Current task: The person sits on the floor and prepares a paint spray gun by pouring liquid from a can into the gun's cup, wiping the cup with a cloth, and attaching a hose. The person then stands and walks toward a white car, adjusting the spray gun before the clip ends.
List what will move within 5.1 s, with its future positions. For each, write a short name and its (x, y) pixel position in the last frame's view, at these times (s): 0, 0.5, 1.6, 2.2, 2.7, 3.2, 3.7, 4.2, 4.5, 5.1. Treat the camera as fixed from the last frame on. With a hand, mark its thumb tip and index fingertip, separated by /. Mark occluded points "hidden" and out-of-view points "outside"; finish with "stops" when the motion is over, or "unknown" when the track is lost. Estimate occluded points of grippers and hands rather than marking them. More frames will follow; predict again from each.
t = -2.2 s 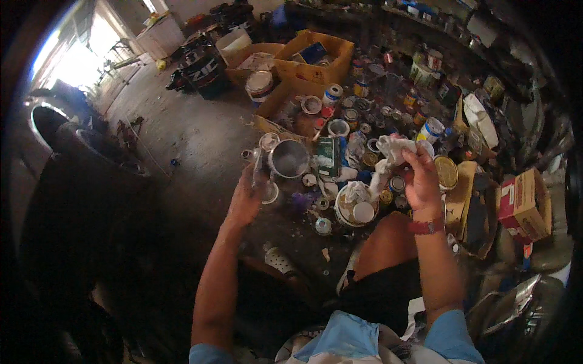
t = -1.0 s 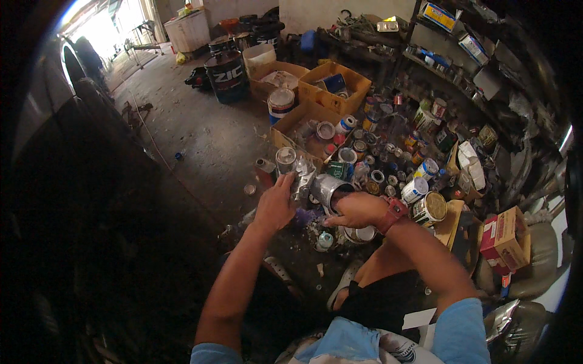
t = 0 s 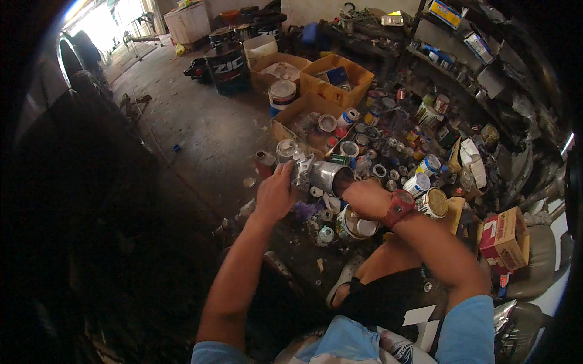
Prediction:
metal paint spray gun with cup: (316, 174) (310, 171) (315, 172) (317, 175) (318, 180) (309, 170) (315, 170) (312, 171) (306, 167) (308, 173)
white wiping cloth: hidden (339, 163) (352, 169) (369, 174) (349, 178) (329, 182) (331, 181) (346, 184) (356, 187) (349, 186)
left hand: (291, 190)/(290, 162) (290, 189)/(287, 163) (289, 188)/(288, 165) (289, 191)/(288, 166) (292, 193)/(295, 167) (288, 188)/(292, 163) (290, 189)/(292, 163) (286, 186)/(286, 160) (282, 180)/(281, 161) (292, 187)/(290, 165)
right hand: (360, 208)/(356, 203) (354, 173)/(354, 162) (347, 173)/(351, 163) (364, 172)/(368, 164) (352, 211)/(348, 206) (345, 176)/(344, 171) (320, 172)/(315, 174) (333, 203)/(332, 196) (358, 183)/(355, 175) (340, 182)/(340, 176)

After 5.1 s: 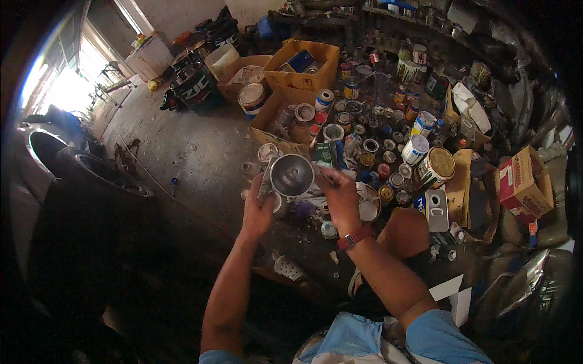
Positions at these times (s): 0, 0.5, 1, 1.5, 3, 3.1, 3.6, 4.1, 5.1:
metal paint spray gun with cup: (284, 177) (287, 169) (293, 174) (297, 178) (269, 172) (265, 173) (244, 163) (269, 164) (239, 167)
white wiping cloth: (323, 181) (340, 189) (315, 212) (315, 207) (436, 157) stops
left hand: (272, 196)/(265, 175) (268, 197)/(258, 173) (274, 203)/(267, 173) (274, 205)/(270, 175) (254, 186)/(241, 170) (252, 186)/(236, 170) (235, 190)/(214, 174) (255, 193)/(238, 168) (231, 185)/(215, 172)
right hand: (315, 179)/(315, 171) (356, 175)/(359, 168) (308, 193)/(304, 178) (316, 219)/(322, 203) (400, 147)/(404, 136) (381, 150)/(389, 133) (348, 170)/(353, 145) (294, 180)/(276, 163) (328, 278)/(310, 264)

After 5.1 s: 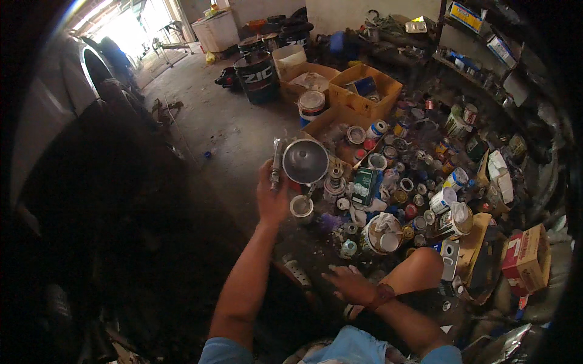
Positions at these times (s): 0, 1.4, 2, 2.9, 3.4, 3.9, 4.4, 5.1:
metal paint spray gun with cup: (298, 163) (214, 168) (220, 164) (256, 208) (299, 258) (281, 249) (294, 247) (296, 243)
left hand: (284, 177)/(273, 159) (217, 183)/(212, 185) (217, 180)/(221, 183) (255, 225)/(251, 232) (286, 266)/(279, 268) (279, 275)/(271, 271) (282, 268)/(273, 259) (283, 271)/(275, 257)
right hand: (336, 292)/(325, 275) (335, 295)/(330, 279) (336, 297)/(330, 281) (337, 300)/(333, 282) (340, 265)/(357, 249) (339, 253)/(350, 240) (336, 258)/(344, 242) (335, 258)/(342, 243)

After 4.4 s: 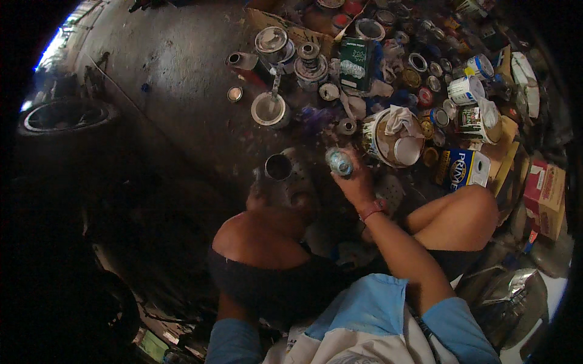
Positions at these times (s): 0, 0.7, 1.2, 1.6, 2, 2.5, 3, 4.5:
clear plastic bottle with green label: (340, 163) (338, 162) (347, 168) (347, 162) (343, 158) (368, 142) (450, 139) (447, 181)
purple straining cloth: (315, 117) (315, 117) (315, 117) (318, 112) (308, 106) (316, 71) (386, 18) (358, 129)
left hand: (267, 193)/(254, 182) (269, 199)/(256, 180) (318, 146)/(316, 130) (309, 124)/(307, 120) (287, 114)/(289, 108) (272, 72)/(290, 47) outside (366, 103)/(361, 100)
right hand: (333, 172)/(340, 150) (332, 172)/(338, 150) (340, 175)/(348, 154) (338, 169)/(352, 149) (331, 167)/(348, 145) (347, 149)/(372, 117) (425, 152)/(450, 92) (432, 190)/(428, 118)

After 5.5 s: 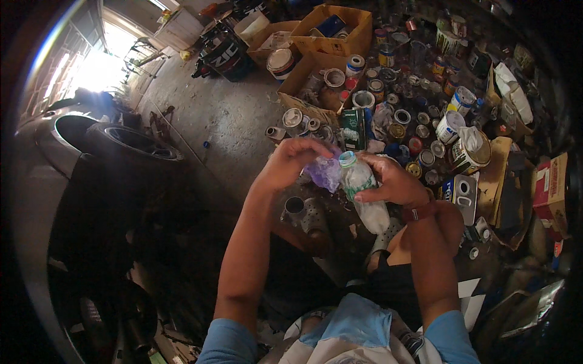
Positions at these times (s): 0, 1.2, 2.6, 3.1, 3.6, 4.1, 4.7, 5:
clear plastic bottle with green label: (364, 191) (359, 183) (322, 192) (323, 193) (313, 199) (310, 200) stops
purple straining cloth: (324, 170) (322, 174) (309, 195) (314, 198) (311, 206) stops
left hand: (320, 157)/(330, 149) (320, 169)/(339, 153) (311, 205)/(311, 198) (316, 208)/(319, 198) (306, 214)/(309, 205) stops
right hand: (357, 201)/(349, 160) (351, 198)/(345, 148) (325, 202)/(316, 185) (330, 200)/(318, 187) (318, 196)/(309, 192) (309, 196)/(308, 193) stops

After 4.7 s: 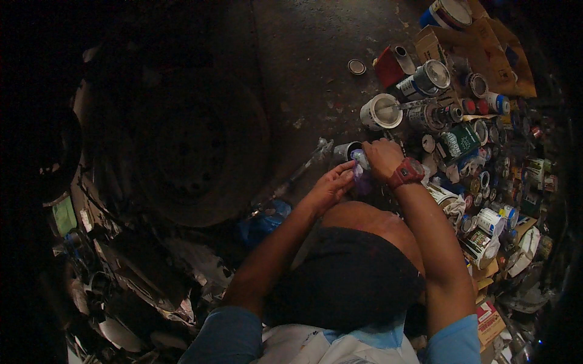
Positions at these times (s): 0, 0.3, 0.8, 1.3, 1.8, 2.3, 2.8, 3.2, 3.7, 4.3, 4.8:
metal paint spray gun with cup: (342, 152) (342, 152) (342, 152) (342, 152) (342, 152) (342, 152) (342, 152) (335, 153) (334, 139) (337, 146) (330, 146)
clear plastic bottle with green label: (365, 160) (365, 160) (362, 160) (360, 160) (401, 172) (399, 156) (420, 152) (417, 152) (403, 134) (403, 135) (424, 165)
purple straining cloth: (360, 171) (360, 171) (359, 171) (357, 172) (353, 176) (389, 143) (412, 145) (410, 140) (401, 125) (404, 126) (427, 152)
left hand: (351, 174)/(355, 162) (351, 173)/(355, 162) (350, 173)/(354, 162) (348, 173)/(352, 162) (345, 173)/(349, 162) (382, 171)/(387, 150) (317, 165)/(306, 140) (302, 167)/(299, 147) (305, 154)/(301, 136) (310, 158)/(305, 142) (297, 161)/(297, 141)
right hand: (370, 157)/(369, 151) (371, 158)/(369, 150) (367, 156)/(368, 151) (365, 158)/(365, 154) (356, 160)/(358, 156) (388, 159)/(406, 140) (408, 153)/(430, 146) (405, 155)/(429, 148) (394, 145)/(418, 137) (391, 134)/(416, 133) (416, 154)/(438, 162)

